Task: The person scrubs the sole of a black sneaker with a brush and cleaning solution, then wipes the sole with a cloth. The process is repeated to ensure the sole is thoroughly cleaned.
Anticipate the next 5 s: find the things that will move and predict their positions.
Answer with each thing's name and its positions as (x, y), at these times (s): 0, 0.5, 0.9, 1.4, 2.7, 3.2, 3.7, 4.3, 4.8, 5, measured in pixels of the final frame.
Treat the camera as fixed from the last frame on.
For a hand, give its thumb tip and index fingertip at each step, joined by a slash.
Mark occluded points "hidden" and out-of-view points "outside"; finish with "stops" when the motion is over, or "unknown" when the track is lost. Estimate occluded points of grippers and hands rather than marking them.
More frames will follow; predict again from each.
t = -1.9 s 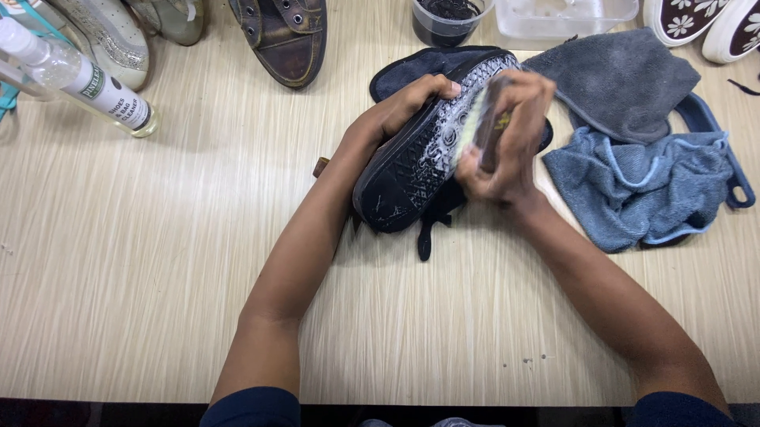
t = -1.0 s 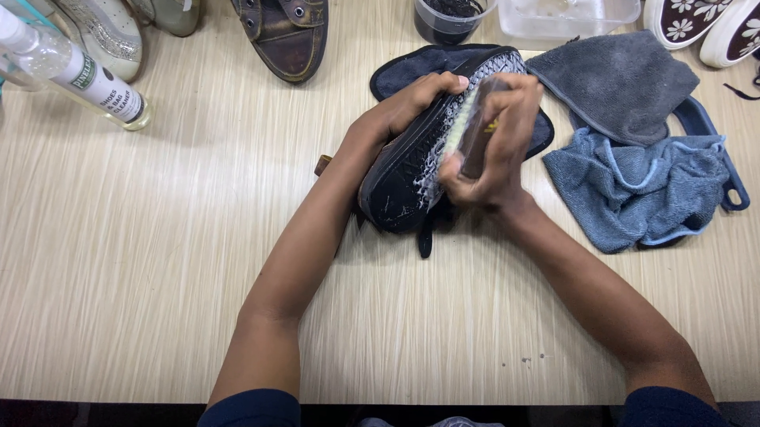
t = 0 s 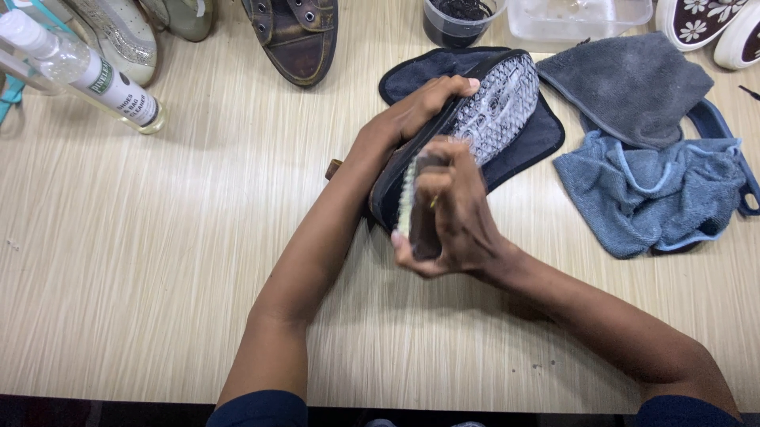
dark sneaker with black patterned sole: (451, 133) (441, 149) (435, 145) (456, 130) (450, 155) (439, 153) (458, 141) stops
wooden scrub brush: (419, 206) (475, 126) (478, 111) (429, 187) (521, 70) (478, 125) (398, 234) (450, 189) (418, 233) (403, 249)
left hand: (468, 85)/(478, 100) (477, 70)/(470, 94) (475, 66)/(472, 98) (474, 66)/(480, 63) (483, 68)/(487, 116) (477, 70)/(464, 100) (477, 73)/(480, 88) (476, 85)/(480, 99) (467, 77)/(477, 92) (468, 76)/(485, 87)
right hand: (401, 220)/(428, 180) (439, 159)/(471, 118) (436, 153)/(463, 117) (417, 198)/(433, 157) (502, 61)/(532, 49) (437, 151)/(468, 125) (385, 240)/(391, 213) (421, 222)/(434, 191) (399, 247)/(405, 225) (385, 251)/(391, 231)

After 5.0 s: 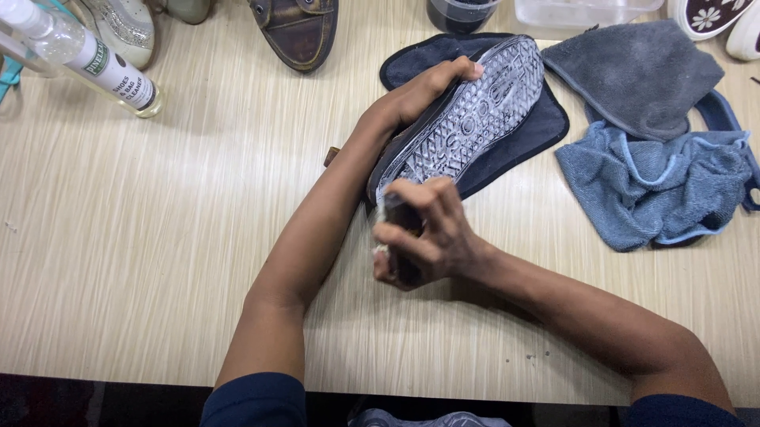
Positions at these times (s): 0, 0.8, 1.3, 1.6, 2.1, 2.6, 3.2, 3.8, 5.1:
dark sneaker with black patterned sole: (457, 126) (448, 123) (446, 126) (452, 129) (458, 118) (445, 128) (438, 138) (438, 143) (449, 145)
wooden scrub brush: (398, 237) (466, 164) (490, 123) (441, 133) (389, 211) (522, 73) (513, 113) (521, 95) (532, 76)
left hand: (468, 61)/(486, 74) (471, 59)/(457, 74) (470, 63)/(458, 78) (461, 77)/(469, 80) (472, 58)/(458, 76) (473, 60)/(458, 75) (469, 80)/(449, 92) (476, 94)/(451, 99) (483, 97)/(465, 108)
right hand: (379, 239)/(386, 219) (445, 180)/(457, 149) (454, 149)/(472, 124) (405, 170)/(415, 142) (379, 246)/(373, 213) (493, 84)/(513, 71) (498, 115)/(512, 92) (507, 98)/(518, 74) (499, 102)/(549, 45)

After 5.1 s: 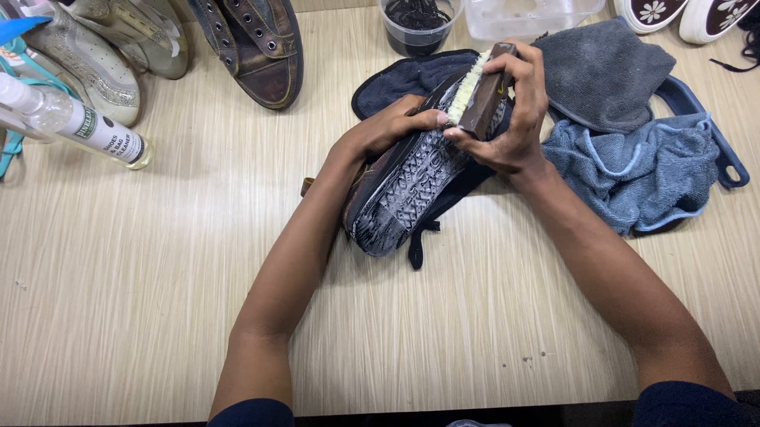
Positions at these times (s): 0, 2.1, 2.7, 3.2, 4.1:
wooden scrub brush: (482, 91) hidden (506, 55) (497, 81) (512, 86)
left hand: (443, 114)/(433, 125) (434, 111)/(427, 112) (436, 108)/(428, 117) (438, 113)/(425, 121) (426, 104)/(422, 113)

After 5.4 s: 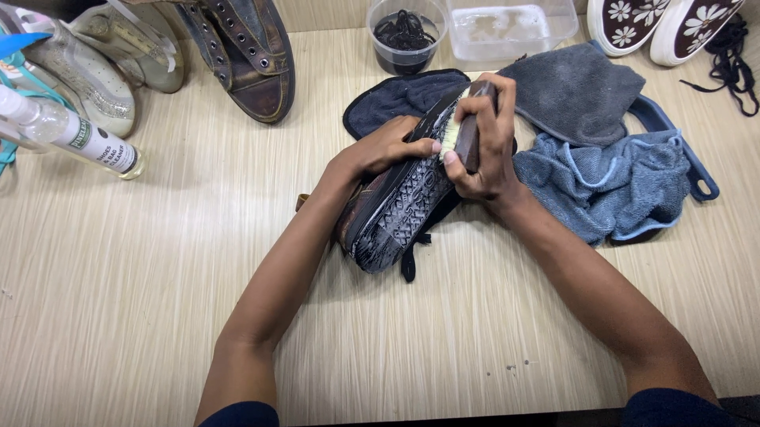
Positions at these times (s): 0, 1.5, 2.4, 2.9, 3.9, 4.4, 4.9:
wooden scrub brush: (469, 126) (476, 107) (460, 116) (433, 155) (493, 88) (477, 118) (464, 137)
left hand: (439, 143)/(423, 151) (427, 97)/(455, 132) (426, 97)/(452, 138) (424, 98)/(444, 139) (431, 103)/(436, 154) (437, 111)/(422, 153) (432, 113)/(447, 129)
right hand: (460, 132)/(467, 98) (463, 116)/(473, 90) (442, 141)/(451, 109) (418, 166)/(432, 131) (480, 94)/(484, 80) (474, 125)/(475, 96) (451, 149)/(463, 116)

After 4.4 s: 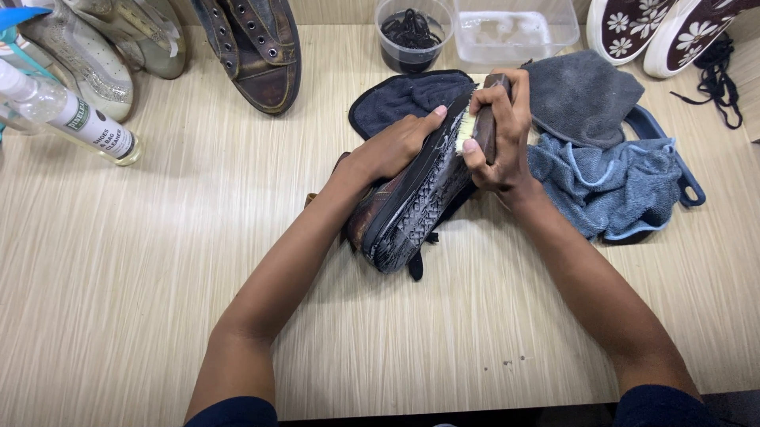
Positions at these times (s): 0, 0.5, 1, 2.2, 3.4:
dark sneaker with black patterned sole: (418, 183) (418, 178) (422, 177) (403, 150) (394, 148)
wooden scrub brush: (482, 119) (469, 137) (488, 110) (503, 90) hidden
blue microfiber cloth: (610, 187) (610, 187) (610, 187) (610, 187) (534, 157)
left hand: (443, 110)/(426, 151) (438, 112)/(451, 129) (435, 102)/(445, 141) (403, 102)/(428, 90) (400, 104)/(425, 102)
right hand: (482, 124)/(481, 97) (458, 147)/(469, 116) (462, 135)/(471, 108) (547, 60)/(566, 47) (521, 105)/(558, 104)

